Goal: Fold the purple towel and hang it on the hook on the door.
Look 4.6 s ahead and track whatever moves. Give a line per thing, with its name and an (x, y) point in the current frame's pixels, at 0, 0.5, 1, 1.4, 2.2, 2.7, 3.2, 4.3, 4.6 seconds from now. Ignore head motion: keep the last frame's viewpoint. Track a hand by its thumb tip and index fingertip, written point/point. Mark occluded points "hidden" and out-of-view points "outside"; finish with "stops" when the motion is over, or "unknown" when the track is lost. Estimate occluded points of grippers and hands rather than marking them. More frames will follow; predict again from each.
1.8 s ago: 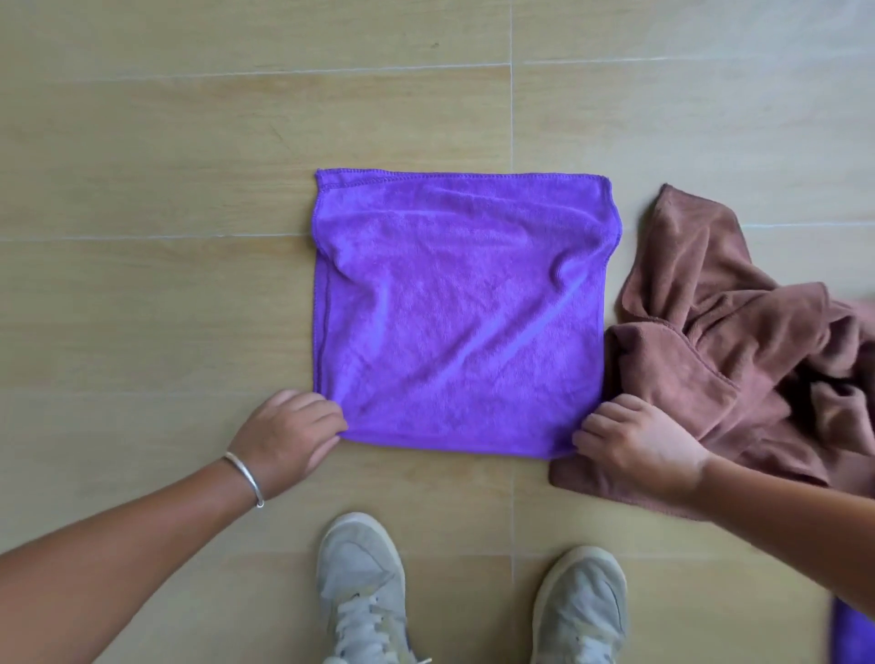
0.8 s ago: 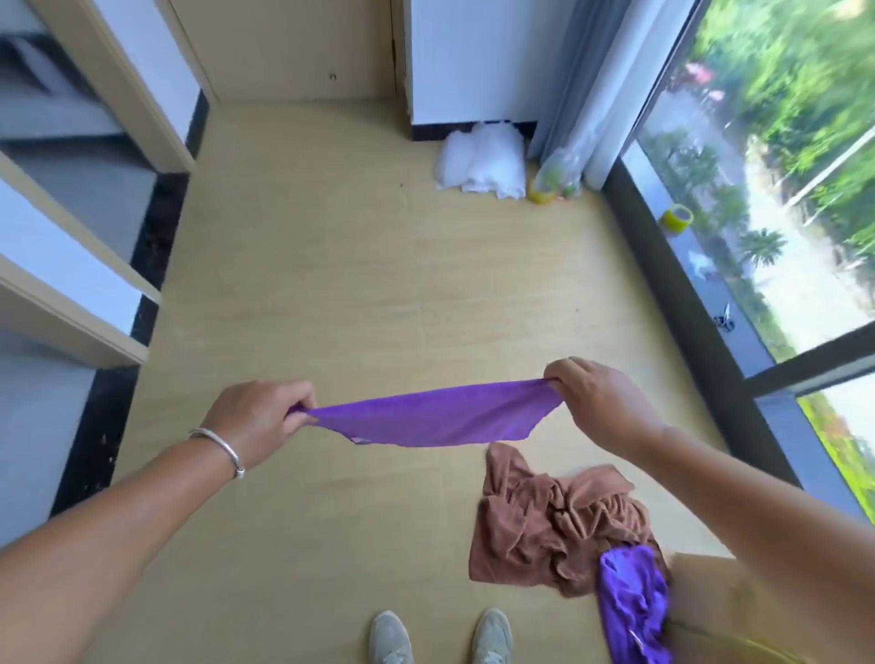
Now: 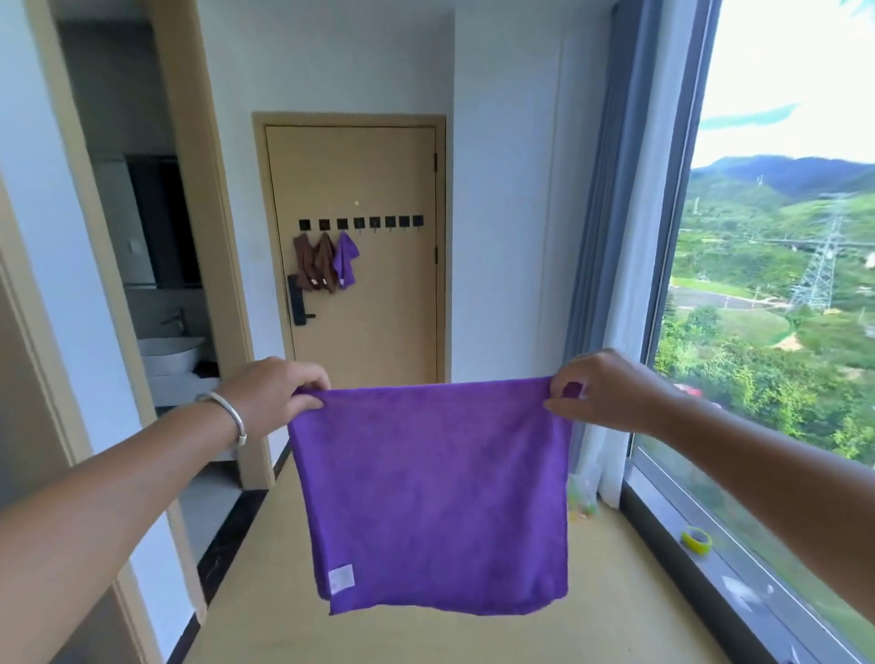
purple towel: (437, 496) (368, 432) (366, 368) (379, 324) (345, 286) (341, 285) (355, 272) (353, 261) (354, 256)
left hand: (319, 400)/(325, 401) (263, 316)/(269, 320) (280, 298)/(286, 299) (307, 275)/(321, 284) (309, 256)/(314, 258) (305, 252)/(320, 255) (326, 243)/(334, 246) (341, 238)/(343, 235) (347, 231)/(345, 233)
right hand: (550, 403)/(557, 405) (484, 330)/(481, 327) (441, 292)/(431, 289) (438, 265)/(417, 272) (381, 251)/(372, 254) (367, 249)/(361, 251) (373, 242)/(369, 239) (364, 237)/(365, 238) (367, 230)/(366, 230)

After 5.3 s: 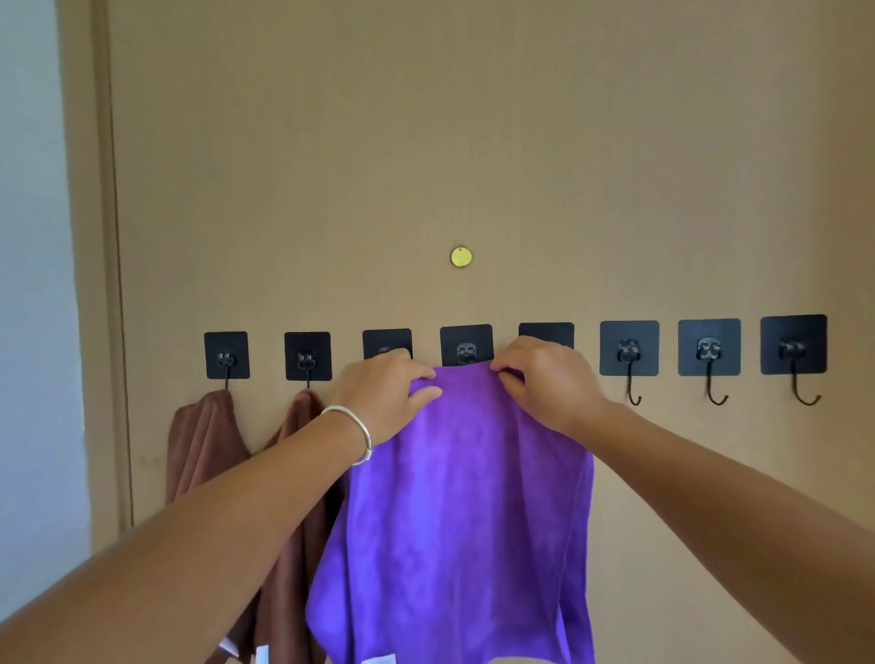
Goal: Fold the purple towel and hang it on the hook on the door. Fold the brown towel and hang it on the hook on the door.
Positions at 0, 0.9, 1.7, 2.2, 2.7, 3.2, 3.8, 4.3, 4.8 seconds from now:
purple towel: (468, 518) (466, 529) (471, 510) (470, 479) (470, 479) hidden hidden hidden hidden
left hand: (439, 384)/(435, 372) (455, 435)/(455, 432) (452, 483)/(439, 434) (512, 573)/(518, 507) outside/(815, 606) unknown
right hand: (505, 368)/(489, 367) (505, 430)/(494, 428) (474, 499)/(487, 450) (572, 577)/(601, 513) outside unknown

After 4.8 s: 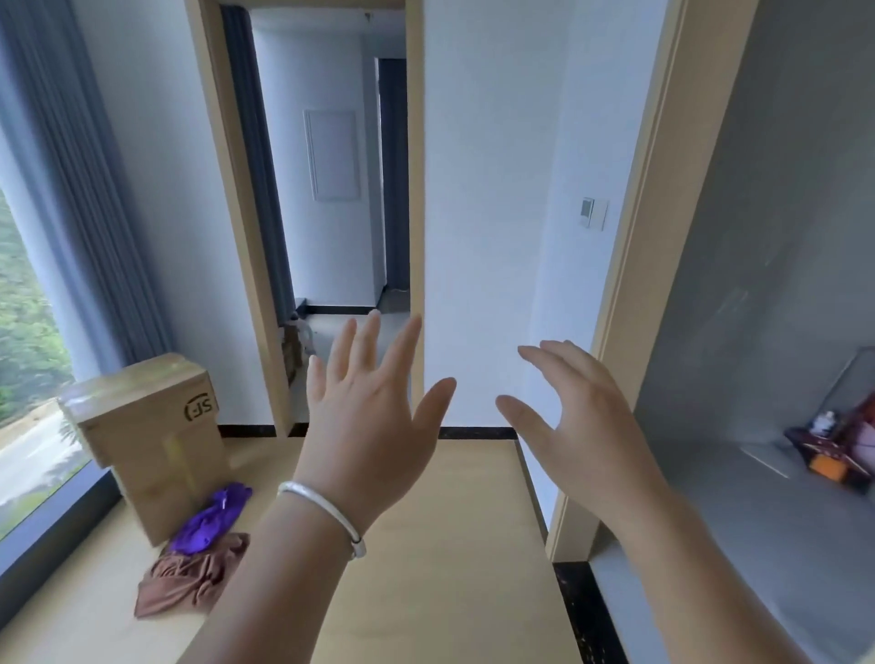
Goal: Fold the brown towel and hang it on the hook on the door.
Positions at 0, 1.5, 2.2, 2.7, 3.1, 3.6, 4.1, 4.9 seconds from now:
left hand: (448, 373)/(413, 303) (485, 250)/(473, 231) (420, 229)/(409, 217) (347, 243)/(331, 232) (308, 264)/(288, 254) (247, 320)/(221, 317) (221, 409)/(195, 421) (264, 546)/(250, 563)
right hand: (504, 395)/(519, 344) (500, 260)/(506, 247) (434, 236)/(436, 226) (357, 243)/(351, 236) (318, 260)/(306, 254) (261, 310)/(246, 307) (231, 381)/(219, 383) (254, 523)/(250, 532)

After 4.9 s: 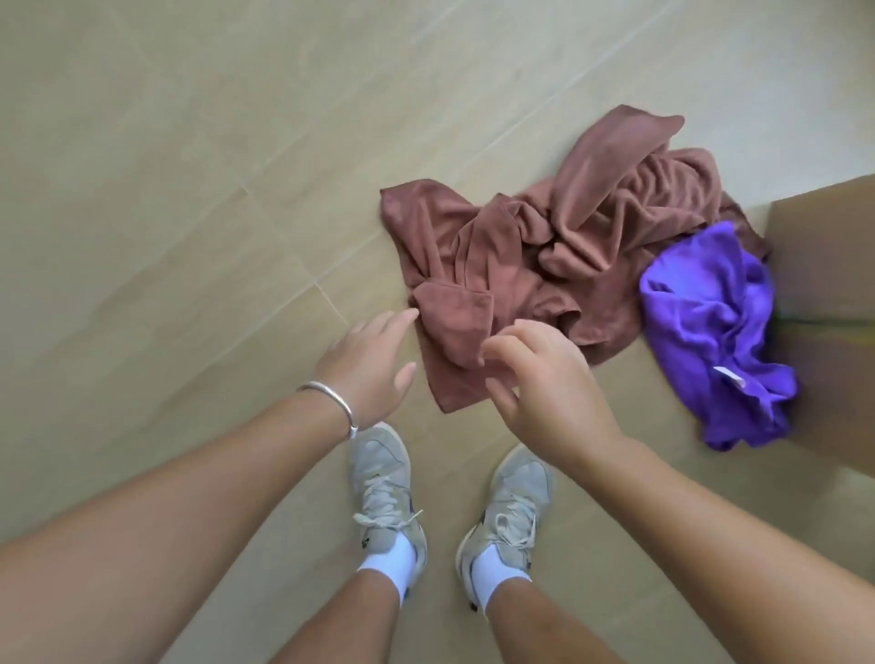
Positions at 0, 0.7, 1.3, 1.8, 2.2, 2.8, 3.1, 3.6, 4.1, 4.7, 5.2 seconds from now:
brown towel: (485, 274) (472, 284) (492, 253) (487, 261) (485, 252) (505, 204) (515, 138) outside hidden hidden hidden
left hand: (414, 358)/(414, 304) (452, 266)/(445, 266) (400, 240)/(409, 227) (404, 193)/(407, 190) (446, 175)/(442, 162) (476, 191)/(473, 188) (433, 156)/(421, 156) outside unknown
right hand: (499, 385)/(488, 357) (472, 261)/(467, 258) (515, 185)/(507, 186) (463, 189)/(468, 178) (452, 196)/(444, 171) (517, 121)/(526, 128) outside unknown

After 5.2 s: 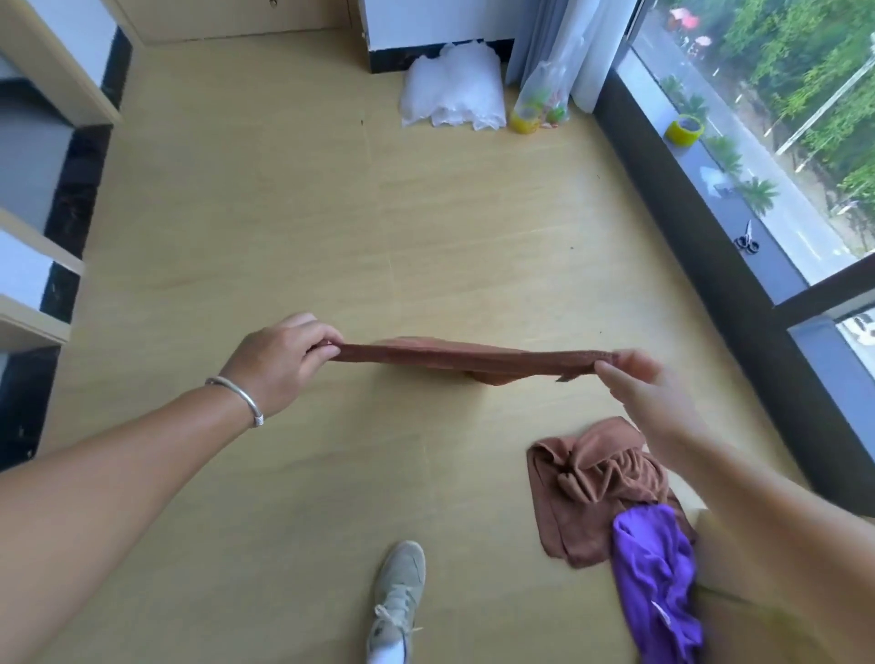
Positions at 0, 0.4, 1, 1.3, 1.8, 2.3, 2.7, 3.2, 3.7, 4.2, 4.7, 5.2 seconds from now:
brown towel: (465, 360) (453, 487) (438, 478) (440, 474) (441, 452) (435, 428) (439, 401) (440, 362) (439, 363) (428, 391) (332, 106) hidden
left hand: (331, 346)/(339, 345) (363, 537)/(366, 534) (376, 468)/(378, 469) (396, 414)/(398, 415) (399, 381)/(399, 380) (415, 448)/(424, 421) (410, 451)/(421, 422) (409, 417)/(410, 402) (394, 407)/(398, 404) (359, 364)/(361, 365) (55, 16)/(107, 73) unknown
right hand: (595, 365)/(593, 370) (559, 565)/(565, 568) (518, 482)/(518, 483) (514, 427)/(512, 426) (507, 385)/(508, 381) (458, 458)/(452, 434) (467, 451)/(456, 425) (470, 421)/(466, 401) (485, 411)/(478, 402) (497, 369)/(502, 367) (563, 52)/(538, 51) unknown

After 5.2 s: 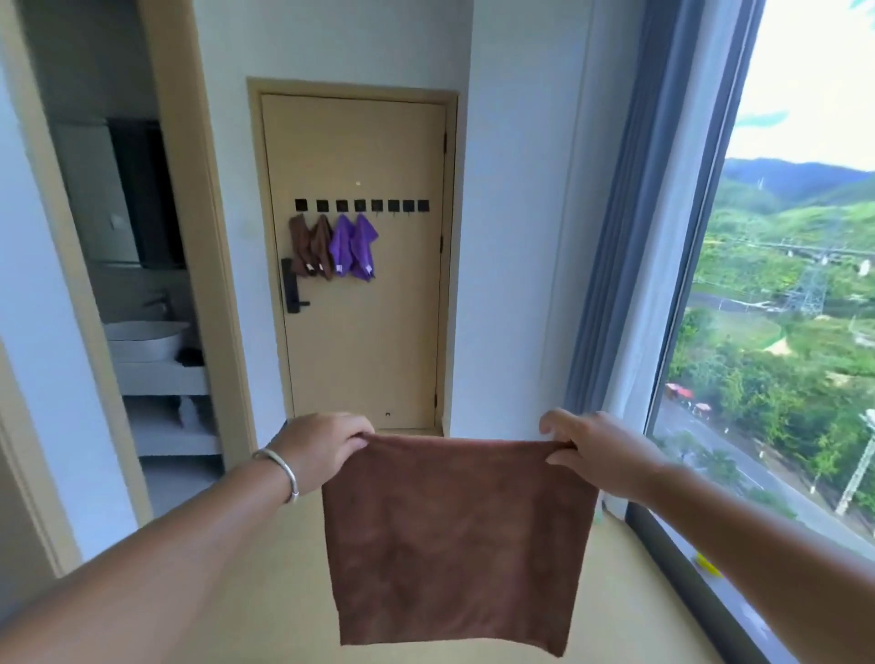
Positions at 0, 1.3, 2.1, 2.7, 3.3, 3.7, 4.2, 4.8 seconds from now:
brown towel: (455, 539) (427, 314) (375, 278) (373, 274) (369, 259) (363, 247) (372, 241) (376, 239)
left hand: (364, 435)/(372, 441) (363, 251)/(379, 256) (329, 243)/(350, 243) (348, 246)/(352, 246) (348, 233)/(362, 232) (350, 224)/(363, 222) (359, 215)/(368, 212) (364, 217)/(370, 213)
right hand: (549, 452)/(542, 432) (467, 251)/(458, 257) (409, 240)/(395, 242) (389, 241)/(380, 242) (386, 231)/(378, 233) (382, 222)/(376, 224) (387, 211)/(380, 211) (385, 213)/(380, 212)

